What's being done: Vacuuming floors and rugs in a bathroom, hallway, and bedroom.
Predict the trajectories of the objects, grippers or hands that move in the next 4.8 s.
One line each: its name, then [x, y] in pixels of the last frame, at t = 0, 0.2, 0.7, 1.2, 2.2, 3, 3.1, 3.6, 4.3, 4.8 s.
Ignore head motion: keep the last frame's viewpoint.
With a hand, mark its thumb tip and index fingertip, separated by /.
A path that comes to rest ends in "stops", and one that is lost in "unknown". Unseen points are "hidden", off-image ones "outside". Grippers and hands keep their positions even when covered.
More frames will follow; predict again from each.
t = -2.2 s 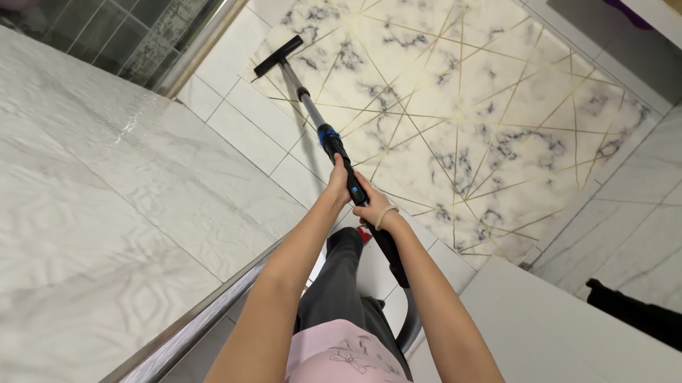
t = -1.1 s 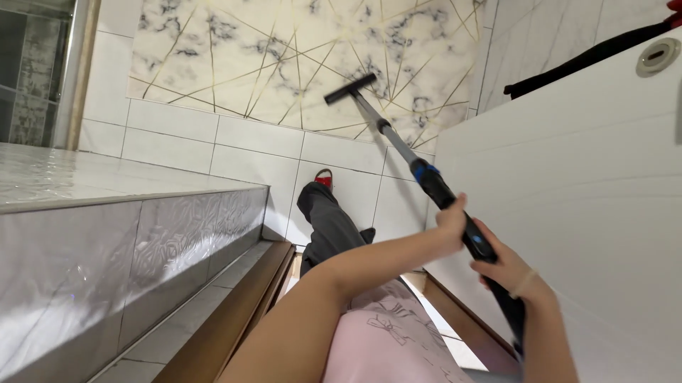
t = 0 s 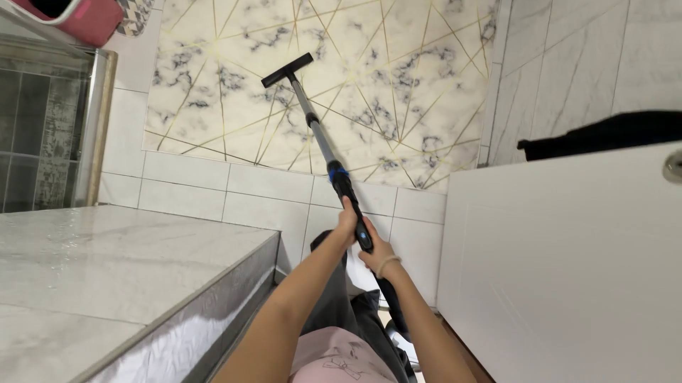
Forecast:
vacuum wand with black handle and floor head: [338, 173] [365, 208] [365, 209] [364, 161] [407, 184] [411, 350] [413, 343] [416, 344] outside [347, 341]
left hand: [344, 197]/[359, 210] [374, 233]/[389, 247] [374, 238]/[386, 254] [367, 180]/[375, 197] [403, 202]/[403, 219] [410, 378]/outside [411, 370]/outside [413, 360]/[407, 375] outside [358, 332]/[370, 338]
right hand: [362, 254]/[365, 216] [392, 301]/[396, 260] [384, 304]/[391, 262] [374, 238]/[386, 204] [395, 260]/[415, 233] outside outside outside outside outside

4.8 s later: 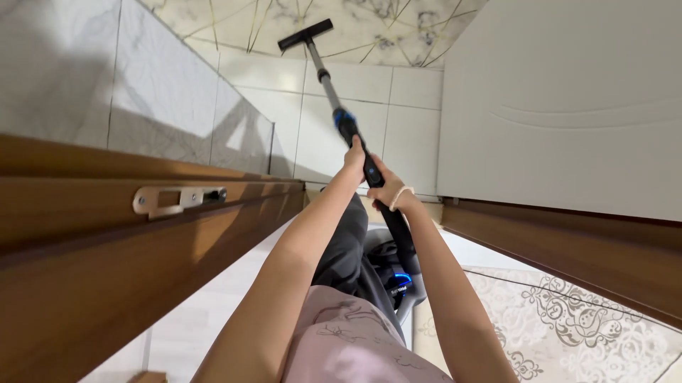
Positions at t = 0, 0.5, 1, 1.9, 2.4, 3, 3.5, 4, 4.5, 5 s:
vacuum wand with black handle and floor head: [344, 121] [374, 194] [384, 255] [313, 332] outside outside outside outside outside outside
left hand: [356, 135]/[370, 149] [389, 215]/[400, 230] [397, 274]/[403, 288] [328, 371]/[327, 367] outside outside outside outside outside outside
right hand: [371, 196]/[372, 154] [405, 287]/[410, 243] [374, 351]/[400, 324] outside outside outside outside outside/[67, 382] outside outside

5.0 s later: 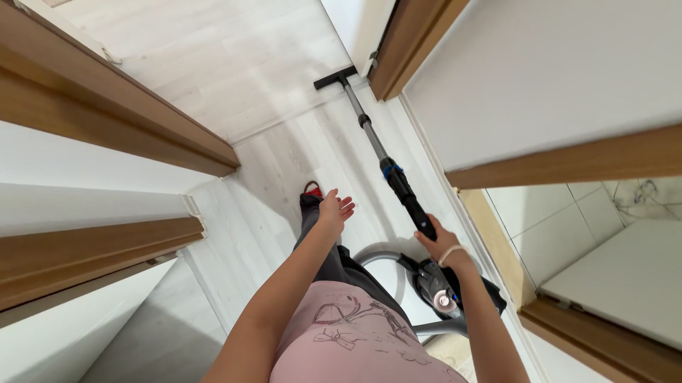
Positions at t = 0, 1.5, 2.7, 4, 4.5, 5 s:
vacuum wand with black handle and floor head: [391, 170] [325, 64] outside [254, 15] outside [213, 48]
left hand: [335, 189]/[341, 197] [280, 119]/[288, 126] [217, 71]/[226, 79] [280, 101]/[290, 107] [210, 101]/[221, 104] [252, 106]/[262, 109]
right hand: [415, 234]/[426, 214] [352, 126]/[356, 100] [245, 7]/[259, 1] [310, 57]/[296, 39] [215, 32]/[208, 18] [275, 81]/[258, 66]

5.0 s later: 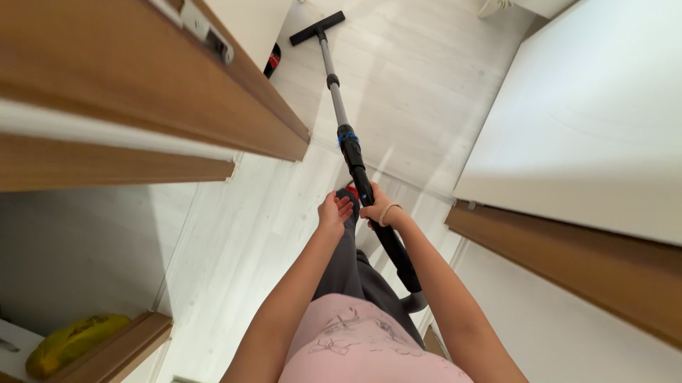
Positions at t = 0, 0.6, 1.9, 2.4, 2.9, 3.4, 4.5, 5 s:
vacuum wand with black handle and floor head: [347, 139] [373, 208] [377, 146] [401, 173] [466, 219] [449, 206] [346, 360] [380, 348]
left hand: [332, 192]/[338, 197] [390, 214]/[394, 224] [396, 159]/[394, 169] [417, 182]/[417, 191] [493, 237]/[484, 242] [465, 225]/[452, 229] outside/[344, 374] [380, 375]/[366, 353]
right hand: [361, 214]/[365, 181] [406, 294]/[407, 250] [436, 210]/[419, 172] [460, 240]/[446, 201] [517, 309]/[513, 266] [464, 290]/[470, 254] outside outside

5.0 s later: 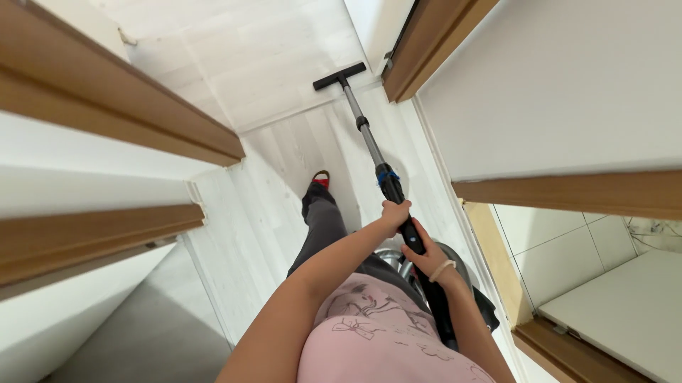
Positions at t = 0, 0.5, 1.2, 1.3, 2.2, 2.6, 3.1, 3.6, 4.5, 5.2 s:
vacuum wand with black handle and floor head: [387, 177] [360, 78] [325, 15] [324, 1] outside outside outside outside outside outside
left hand: [410, 201]/[392, 205] [381, 109]/[365, 118] [350, 55]/[344, 72] [347, 37]/[343, 53] outside outside outside outside outside outside
right hand: [403, 251]/[414, 219] [361, 130]/[379, 108] [319, 61]/[339, 35] [324, 44]/[341, 19] outside outside outside outside outside outside

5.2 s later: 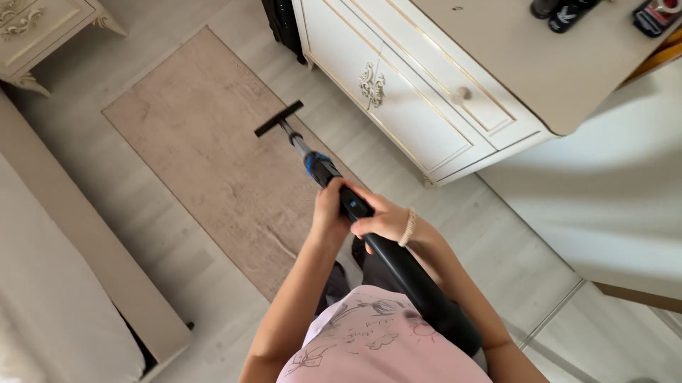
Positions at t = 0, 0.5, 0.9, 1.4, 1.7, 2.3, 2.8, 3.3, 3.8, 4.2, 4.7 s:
vacuum wand with black handle and floor head: [318, 165] [243, 122] [263, 209] [289, 242] [311, 210] [284, 210] [300, 252] [329, 174] [307, 207] [295, 296] [333, 250]
left hand: [341, 178]/[347, 183] [259, 151]/[260, 157] [265, 247]/[267, 242] [287, 276]/[290, 266] [312, 233]/[312, 230] [292, 231]/[292, 230] [303, 302]/[306, 294] [337, 199]/[331, 193] [316, 239]/[310, 234] [299, 339]/[293, 322] [337, 291]/[329, 278]
right hand: [357, 229]/[342, 182] [233, 195]/[254, 152] [220, 293]/[260, 254] [240, 307]/[275, 281] [274, 258]/[303, 240] [258, 262]/[283, 241] [285, 331]/[305, 313] [302, 216]/[324, 204] [279, 258]/[304, 243] [252, 368]/[284, 351] [295, 310]/[324, 299]

